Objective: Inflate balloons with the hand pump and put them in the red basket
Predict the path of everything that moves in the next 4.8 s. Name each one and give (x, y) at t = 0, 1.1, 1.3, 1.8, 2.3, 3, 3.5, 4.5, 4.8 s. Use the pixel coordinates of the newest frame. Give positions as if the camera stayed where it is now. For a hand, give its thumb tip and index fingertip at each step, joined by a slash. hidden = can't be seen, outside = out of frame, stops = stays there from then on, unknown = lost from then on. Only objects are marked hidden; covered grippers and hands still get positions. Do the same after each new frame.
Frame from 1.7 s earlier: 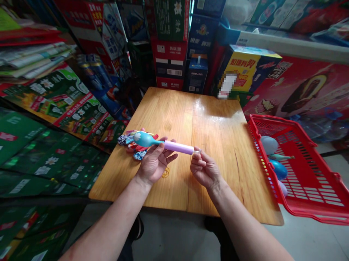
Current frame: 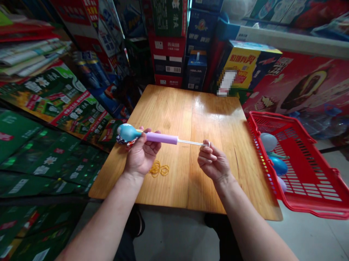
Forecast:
purple hand pump: (162, 138) (177, 146) (164, 139) (176, 146) (179, 146) (179, 147) (180, 148) (176, 146) (163, 140)
blue balloon with white flower print: (128, 132) (145, 135) (126, 132) (142, 135) (143, 136) (141, 135) (143, 135) (143, 134) (126, 132)
left hand: (150, 135)/(152, 132) (162, 140)/(164, 136) (152, 135)/(154, 131) (161, 139)/(163, 136) (164, 143)/(167, 139) (165, 144)/(167, 140) (162, 143)/(164, 138) (161, 141)/(162, 140) (152, 136)/(150, 132)
right hand: (204, 145)/(205, 144) (197, 147)/(197, 147) (204, 145)/(206, 144) (196, 147)/(197, 147) (196, 148)/(197, 147) (197, 148)/(198, 148) (200, 147)/(201, 146) (195, 149)/(195, 149) (201, 146)/(202, 146)

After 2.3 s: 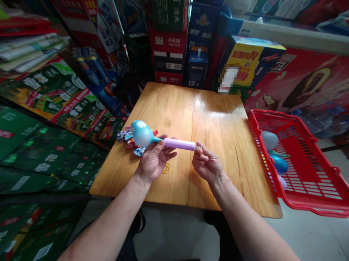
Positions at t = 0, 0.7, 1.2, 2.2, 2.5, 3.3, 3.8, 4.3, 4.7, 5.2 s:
purple hand pump: (179, 144) (180, 144) (180, 145) (176, 144) (163, 138) (164, 138) (177, 144) (177, 145) (171, 141) (175, 145)
blue balloon with white flower print: (142, 133) (141, 132) (143, 132) (143, 131) (125, 129) (125, 129) (139, 132) (141, 131) (136, 129) (138, 133)
left hand: (164, 141)/(167, 137) (165, 141)/(167, 138) (162, 140)/(164, 136) (161, 139)/(162, 138) (152, 134)/(150, 130) (152, 134)/(154, 132) (160, 138)/(163, 135) (162, 140)/(165, 137) (155, 135)/(158, 133) (160, 139)/(163, 136)

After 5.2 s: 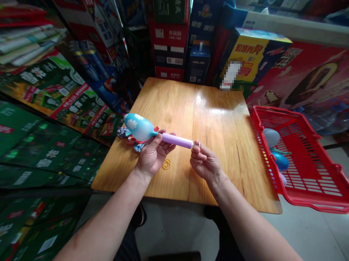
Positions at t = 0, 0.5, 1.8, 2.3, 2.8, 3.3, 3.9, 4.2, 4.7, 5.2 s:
purple hand pump: (177, 141) (178, 141) (174, 139) (173, 138) (176, 140) (176, 142) (169, 136) (175, 141) (175, 142) (169, 137)
blue balloon with white flower print: (140, 128) (144, 125) (133, 129) (134, 125) (134, 129) (139, 126) (127, 125) (136, 127) (136, 125) (128, 123)
left hand: (162, 134)/(165, 132) (162, 135)/(165, 133) (156, 132)/(159, 130) (155, 130)/(158, 129) (162, 135)/(165, 132) (159, 134)/(162, 132) (153, 131)/(156, 128) (160, 134)/(164, 133) (157, 134)/(161, 131) (153, 129)/(156, 128)

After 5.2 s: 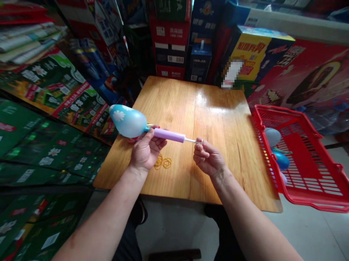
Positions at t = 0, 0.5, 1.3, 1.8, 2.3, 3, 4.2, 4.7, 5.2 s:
purple hand pump: (170, 136) (175, 139) (176, 139) (176, 140) (165, 134) (163, 131) (175, 137) stops
blue balloon with white flower print: (129, 121) (136, 124) (138, 122) (139, 124) (125, 124) (120, 120) (140, 121) (138, 123) (138, 125)
left hand: (154, 128)/(157, 127) (160, 132)/(164, 131) (159, 130)/(162, 129) (161, 133)/(164, 131) (151, 128)/(153, 126) (149, 126)/(152, 124) (159, 129)/(161, 129) (163, 132)/(166, 131) (160, 130)/(162, 128)

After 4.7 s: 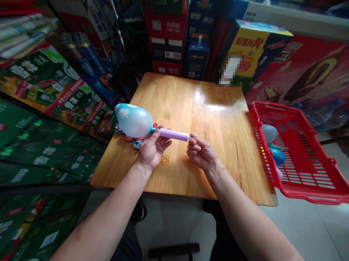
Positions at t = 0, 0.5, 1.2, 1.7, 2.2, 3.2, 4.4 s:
purple hand pump: (174, 135) (174, 135) (171, 134) (167, 130) (173, 135) (162, 128) (171, 135)
blue balloon with white flower print: (134, 120) (134, 122) (128, 123) (121, 117) (131, 121) (113, 120) (130, 118)
left hand: (160, 130)/(163, 128) (157, 128)/(159, 126) (153, 126)/(156, 124) (151, 124)/(153, 123) (158, 128)/(161, 127) (150, 124)/(152, 123) (157, 128)/(159, 127)
right hand: (191, 136)/(192, 136) (196, 135)/(197, 134) (196, 135)/(197, 135) (199, 134)/(201, 133) (192, 136)/(192, 136) (199, 133)/(201, 133) (190, 137)/(191, 136)

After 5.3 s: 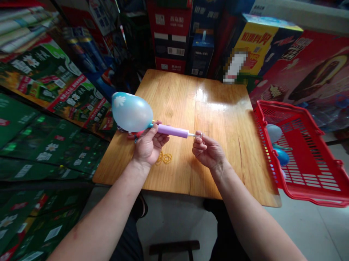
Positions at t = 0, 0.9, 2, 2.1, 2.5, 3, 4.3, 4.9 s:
purple hand pump: (173, 131) (166, 126) (175, 134) (175, 134) (176, 135) (187, 133) (174, 164) (174, 164)
blue balloon with white flower print: (132, 112) (116, 113) (129, 115) (129, 113) (130, 117) (110, 108) (98, 222) hidden
left hand: (155, 123)/(158, 122) (152, 122)/(154, 120) (160, 128)/(162, 125) (161, 128)/(162, 125) (162, 127)/(164, 126) (139, 117)/(141, 117) (158, 230)/(162, 199) unknown
right hand: (199, 133)/(200, 133) (201, 133)/(203, 133) (194, 137)/(194, 136) (194, 136)/(193, 135) (193, 133)/(189, 137) (194, 135)/(196, 138) (145, 253)/(150, 238) unknown

